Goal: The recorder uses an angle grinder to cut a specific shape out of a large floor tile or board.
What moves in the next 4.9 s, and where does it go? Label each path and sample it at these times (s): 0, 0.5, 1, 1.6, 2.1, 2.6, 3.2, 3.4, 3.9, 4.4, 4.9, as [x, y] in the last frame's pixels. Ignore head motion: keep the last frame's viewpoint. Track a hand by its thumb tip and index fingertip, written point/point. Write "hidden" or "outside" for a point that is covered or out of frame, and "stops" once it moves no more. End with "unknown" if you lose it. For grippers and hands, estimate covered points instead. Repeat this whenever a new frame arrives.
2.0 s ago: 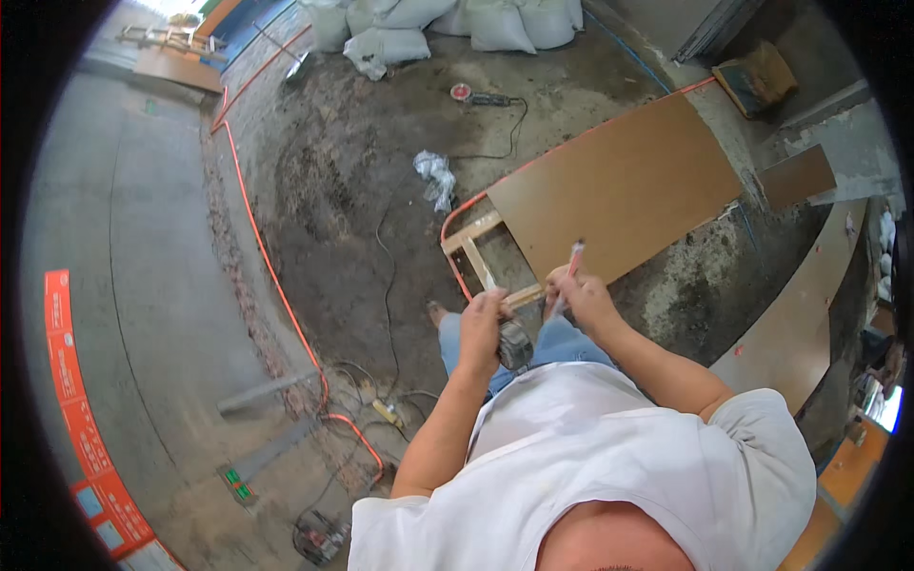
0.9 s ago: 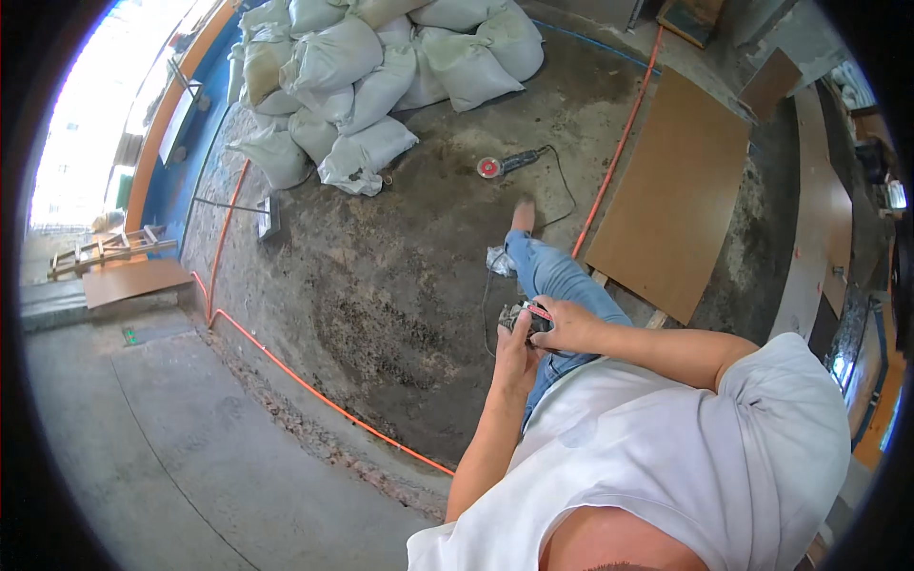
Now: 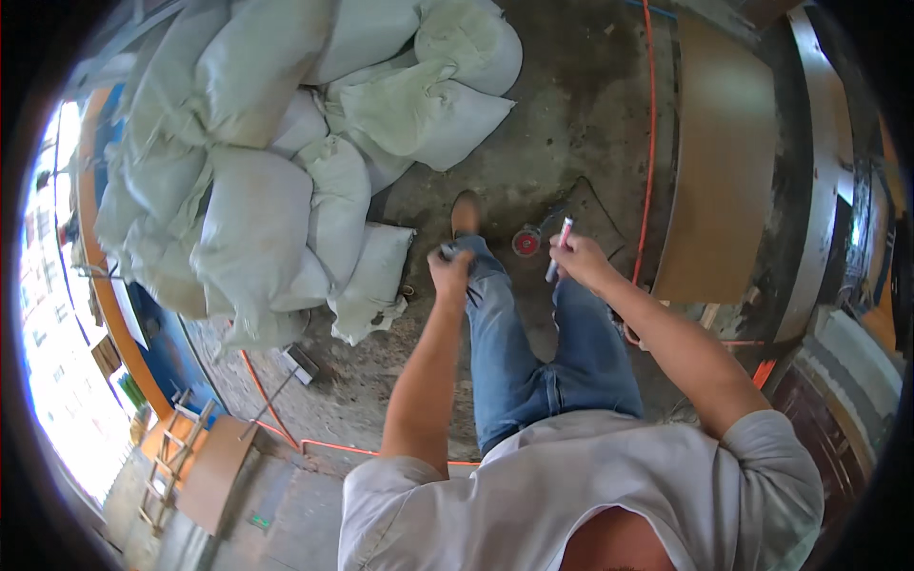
grey corded angle grinder with red disc: [540, 233] [540, 233] [540, 233] [544, 226] [585, 312] [688, 385] [819, 282] [818, 291] [802, 334] [806, 308] [837, 225]
dark dusty tape measure: [448, 253] [404, 117] [408, 117] [410, 119] [410, 119] [410, 119] hidden hidden hidden hidden hidden
red and white marker pen: [560, 247] [419, 113] [423, 120] hidden hidden hidden hidden hidden hidden hidden hidden
left hand: [464, 251]/[450, 249] [412, 123]/[397, 113] [410, 133]/[400, 112] [449, 305]/[442, 286] [456, 307]/[455, 287] [659, 357]/[648, 364] [815, 228]/[801, 243] [818, 236]/[805, 252] [804, 283]/[787, 293] [805, 252]/[789, 268] [823, 178]/[810, 194]
right hand: [548, 252]/[552, 249] [422, 123]/[430, 121] [450, 126]/[454, 125] [545, 226]/[538, 218] [563, 343]/[569, 344] [646, 409]/[657, 378] [577, 505]/[584, 503] [579, 512]/[577, 510] [615, 505]/[610, 497] [636, 494]/[633, 488] [681, 482]/[671, 478]

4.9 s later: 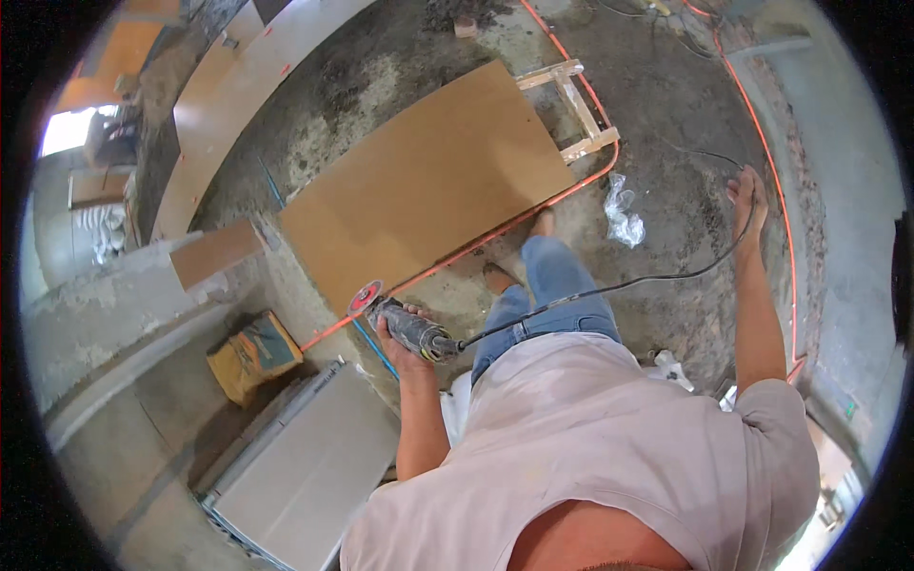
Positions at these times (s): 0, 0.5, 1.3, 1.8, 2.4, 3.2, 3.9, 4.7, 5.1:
grey corded angle grinder with red disc: [404, 325] [362, 266] [321, 22] [261, 2] outside [339, 19] [439, 72] [475, 84] [474, 83]
left hand: [378, 317]/[402, 307] [330, 257]/[358, 247] [319, 22]/[335, 31] outside/[273, 5] outside [350, 15]/[355, 18] [454, 66]/[457, 69] [498, 81]/[504, 81] [498, 81]/[504, 82]
right hand: [749, 176]/[747, 169] [714, 176]/[711, 170] [616, 87]/[624, 96] [413, 9]/[426, 1] [278, 8]/[312, 14] [301, 43]/[323, 53] [397, 220]/[405, 233] stops

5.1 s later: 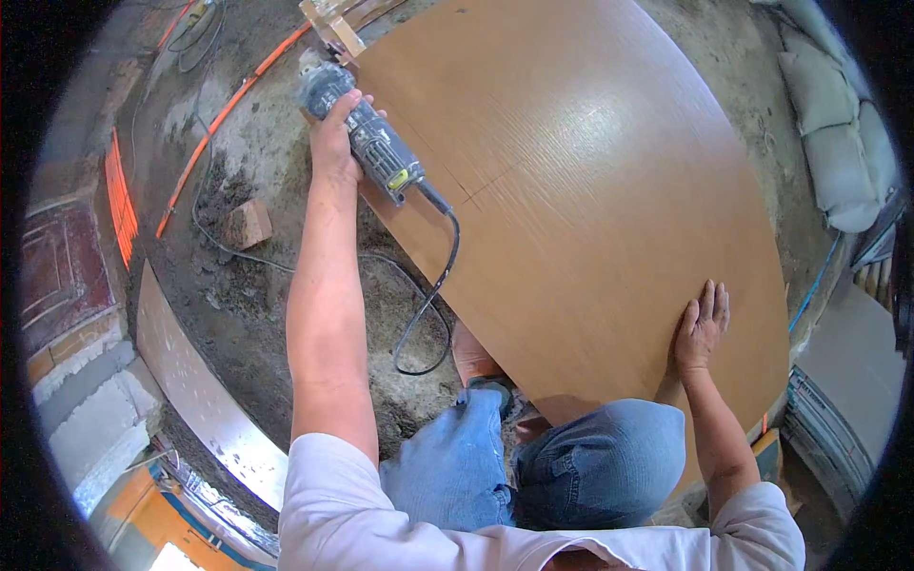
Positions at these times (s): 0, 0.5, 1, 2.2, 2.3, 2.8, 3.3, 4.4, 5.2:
grey corded angle grinder with red disc: [363, 128] [364, 126] [364, 128] [363, 126] [363, 124] [365, 126] [367, 129] [375, 141] [384, 153]
left hand: [354, 95]/[357, 95] [359, 92]/[360, 93] [358, 92]/[359, 93] [356, 89]/[359, 91] [357, 88]/[360, 90] [360, 89]/[361, 90] [363, 93]/[363, 95] [375, 103]/[374, 105] [384, 114]/[381, 114]

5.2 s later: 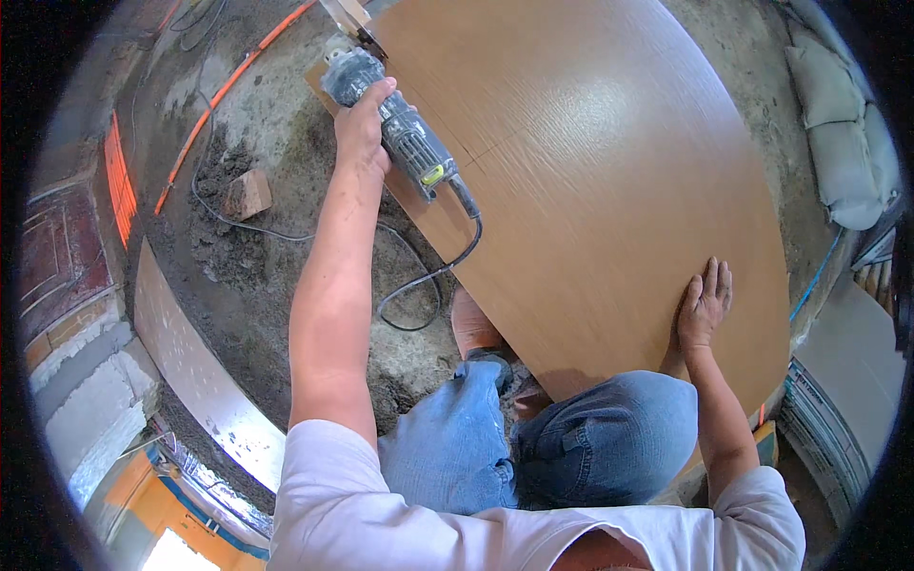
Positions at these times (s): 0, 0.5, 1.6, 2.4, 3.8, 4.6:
grey corded angle grinder with red disc: [390, 121] [395, 129] hidden [417, 152] [443, 187] [460, 211]

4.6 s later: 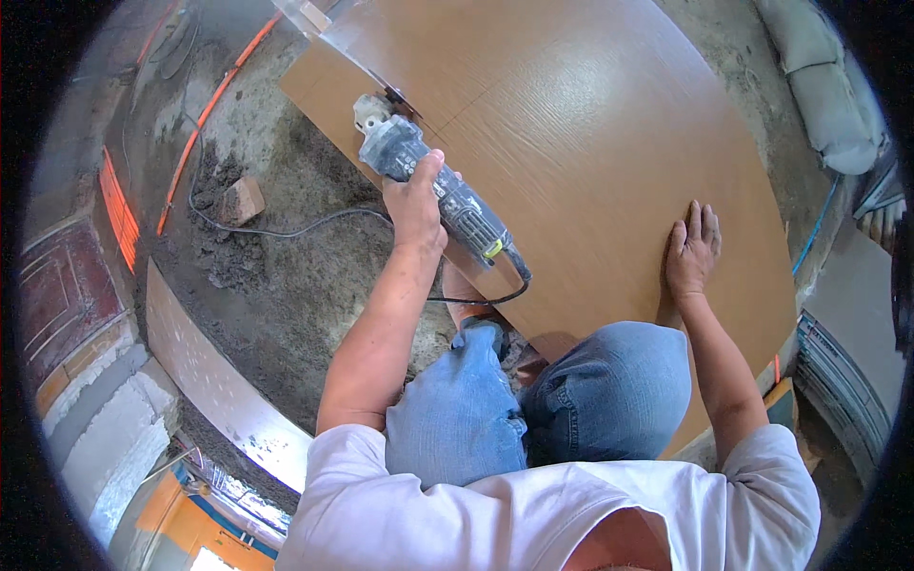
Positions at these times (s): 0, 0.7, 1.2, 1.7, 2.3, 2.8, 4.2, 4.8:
grey corded angle grinder with red disc: [433, 184] [438, 192] [443, 195] [449, 201] [450, 199] [453, 201] [336, 93] [334, 92]
left hand: [438, 155]/[427, 153] [444, 163]/[435, 162] [449, 168]/[439, 166] [456, 176]/[440, 172] [460, 176]/[442, 172] [462, 178]/[441, 171] [333, 60]/[335, 65] [334, 59]/[335, 65]

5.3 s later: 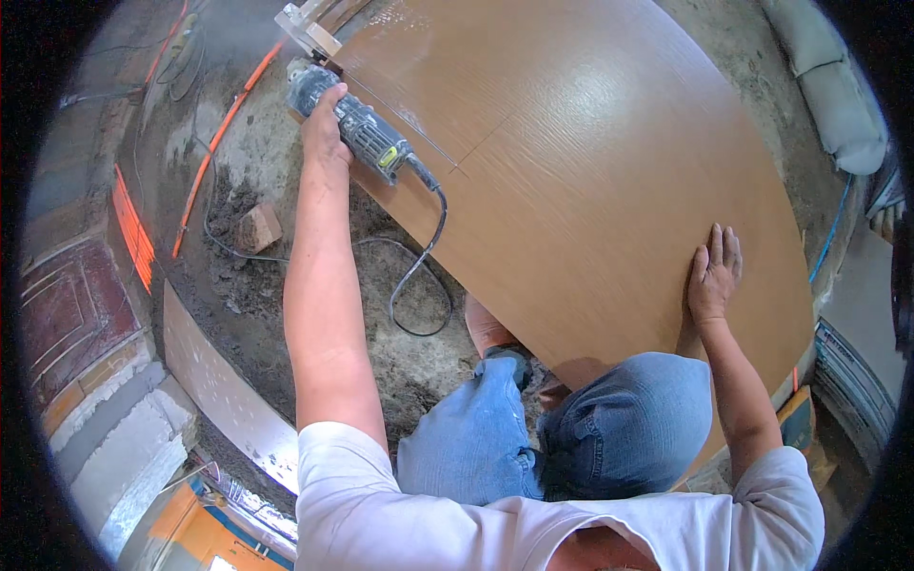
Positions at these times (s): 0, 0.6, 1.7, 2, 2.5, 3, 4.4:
grey corded angle grinder with red disc: [347, 120] [350, 118] [360, 127] [366, 134] [369, 139] [376, 142] [389, 156]
left hand: [345, 86]/[347, 90] [346, 85]/[348, 91] [358, 95]/[358, 101] [361, 102]/[363, 106] [366, 104]/[368, 109] [372, 107]/[373, 112] [387, 123]/[388, 128]

